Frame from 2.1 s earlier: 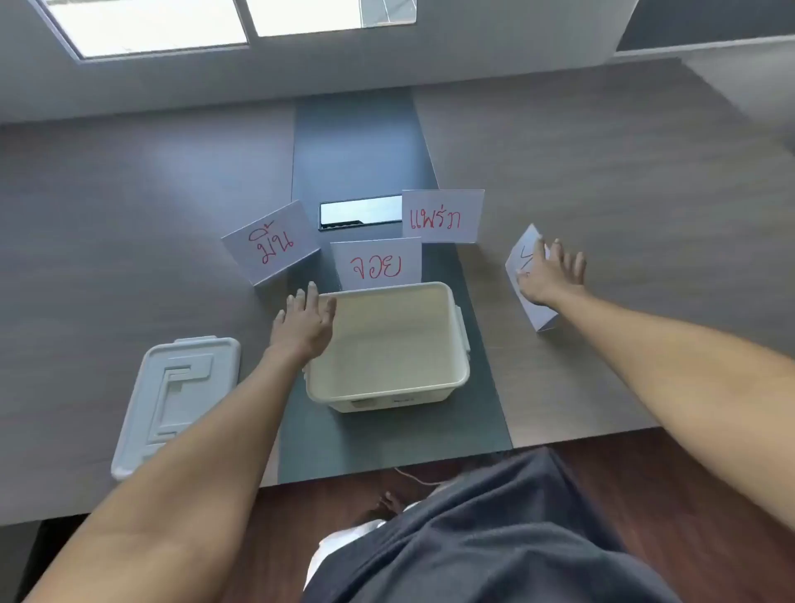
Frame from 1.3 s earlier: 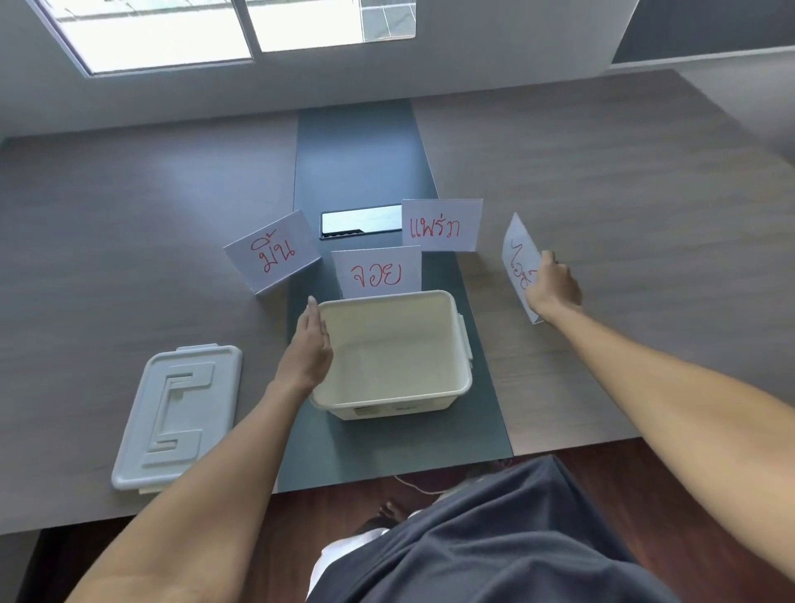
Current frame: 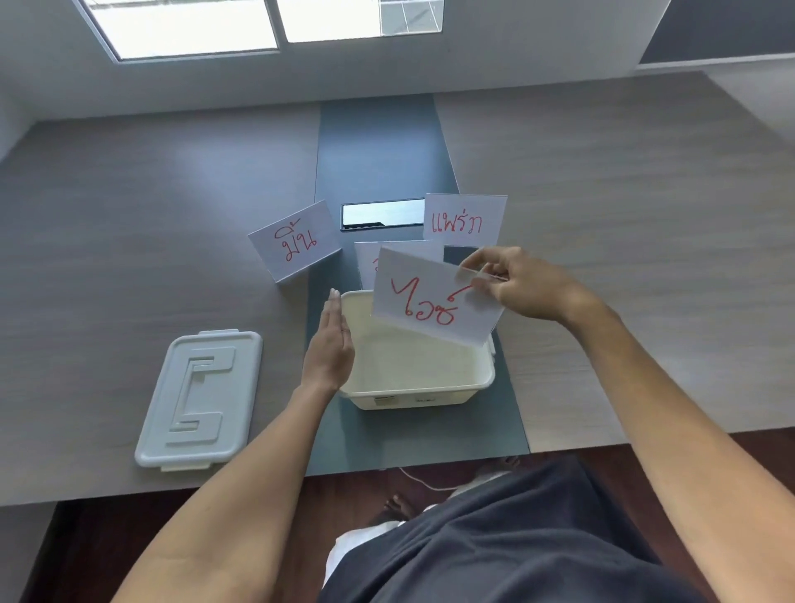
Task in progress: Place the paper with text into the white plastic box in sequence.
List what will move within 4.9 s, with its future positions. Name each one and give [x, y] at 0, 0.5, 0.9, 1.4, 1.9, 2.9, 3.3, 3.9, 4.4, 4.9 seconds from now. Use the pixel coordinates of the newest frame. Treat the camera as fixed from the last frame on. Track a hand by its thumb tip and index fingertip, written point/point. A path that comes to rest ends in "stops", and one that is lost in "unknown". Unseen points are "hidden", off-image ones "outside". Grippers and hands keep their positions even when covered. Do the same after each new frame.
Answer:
white name card reading ไอซ์: [436, 297] [421, 362] [412, 387] [414, 382] [414, 382] [414, 382] [414, 382] hidden hidden hidden
white name card reading จอย: [388, 250] [388, 250] [388, 250] [388, 250] [396, 263] [401, 227] [410, 277] [414, 362] stops
left hand: [342, 318]/[335, 290] [342, 320]/[337, 290] [338, 322]/[335, 291] [337, 318]/[334, 288] [337, 321]/[334, 287] [337, 318]/[334, 286] [340, 314]/[333, 286] [339, 315]/[333, 286] [338, 314]/[334, 284] [344, 304]/[341, 270]
right hand: [473, 277]/[461, 274] [448, 338]/[433, 337] [447, 381]/[432, 381] [411, 271]/[407, 270] [419, 260]/[416, 236] [433, 210]/[419, 208] [444, 246]/[425, 252] [440, 335]/[423, 339] [426, 321]/[410, 323] [438, 224]/[435, 199]

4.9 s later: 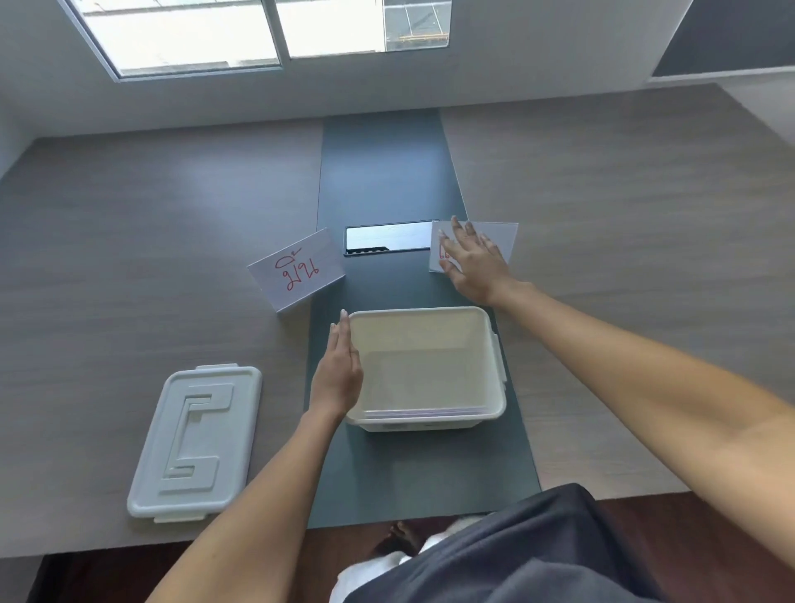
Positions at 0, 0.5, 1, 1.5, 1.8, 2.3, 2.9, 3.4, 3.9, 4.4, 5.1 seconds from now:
white name card reading แพร่วา: [476, 246] [476, 246] [468, 242] [450, 226] [436, 233] [427, 308] [428, 391] [426, 400] stops
right hand: [446, 261]/[444, 232] [467, 241]/[475, 212] [488, 249]/[481, 245] [474, 225]/[465, 219] [460, 221]/[450, 215] [453, 285]/[434, 287] [447, 370]/[432, 372] [422, 363]/[421, 368] [391, 283]/[384, 261] [340, 251]/[331, 223] [319, 249]/[307, 239]

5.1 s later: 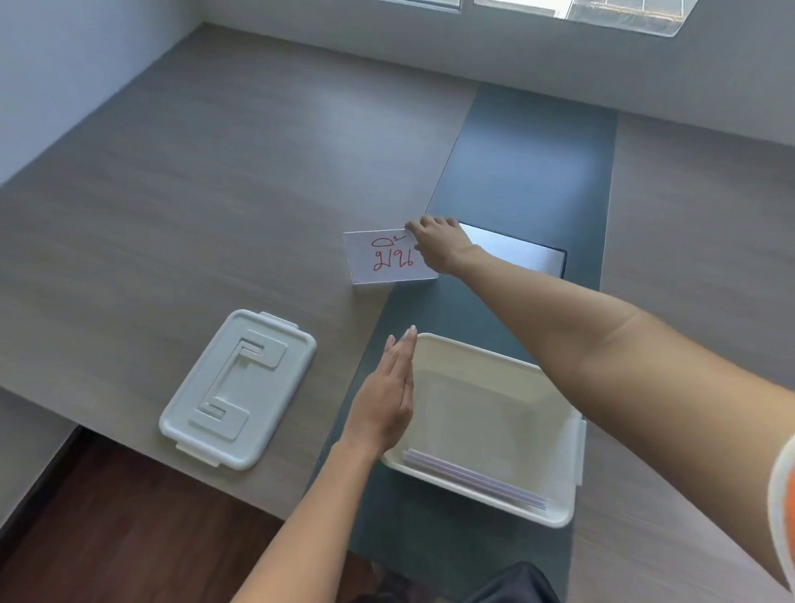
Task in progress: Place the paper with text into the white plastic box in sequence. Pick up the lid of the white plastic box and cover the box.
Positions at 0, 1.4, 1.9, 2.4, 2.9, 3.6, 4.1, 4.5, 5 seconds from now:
white name card reading มิ้น: [391, 256] [501, 375] [479, 448] [475, 469] stops
white plastic box lid: [238, 389] [238, 389] [238, 389] [238, 389] [238, 389] [238, 389] [238, 389] [236, 384] [236, 367]
left hand: [408, 365]/[417, 326] [408, 368]/[413, 331] [407, 368]/[412, 331] [407, 368]/[413, 330] [357, 354]/[349, 317] [164, 418]/[140, 396] [188, 436]/[160, 431] [199, 438]/[184, 420] [158, 408]/[164, 404]
right hand: [422, 243]/[414, 226] [562, 380]/[555, 378] [528, 452]/[514, 442] [502, 455]/[496, 449] [460, 357]/[461, 313] [277, 354]/[275, 314] [280, 331]/[285, 301] [259, 343]/[274, 315] [267, 311]/[290, 319]

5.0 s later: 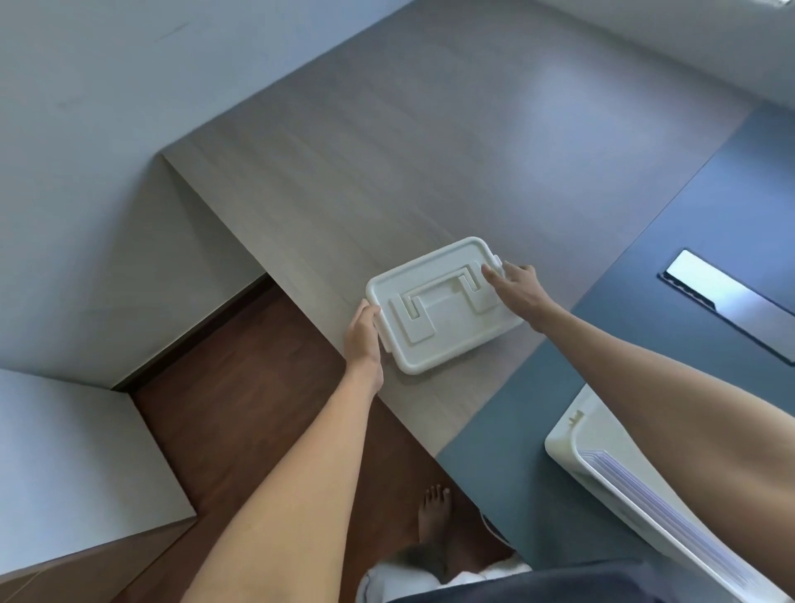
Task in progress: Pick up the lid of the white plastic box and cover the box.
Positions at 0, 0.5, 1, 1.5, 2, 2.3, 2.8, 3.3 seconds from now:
white plastic box lid: [445, 305] [555, 288] [747, 381] [759, 446] [725, 478] [702, 476] [694, 470] [697, 470]
left hand: [379, 312]/[387, 311] [474, 277]/[472, 292] [633, 331]/[661, 334] [645, 374]/[668, 371] [631, 392]/[664, 381] [610, 398]/[632, 371] [612, 384]/[592, 378] [614, 386]/[599, 373]
right hand: [484, 266]/[490, 281] [633, 261]/[624, 285] outside outside outside outside [791, 524]/[770, 527] [788, 526]/outside

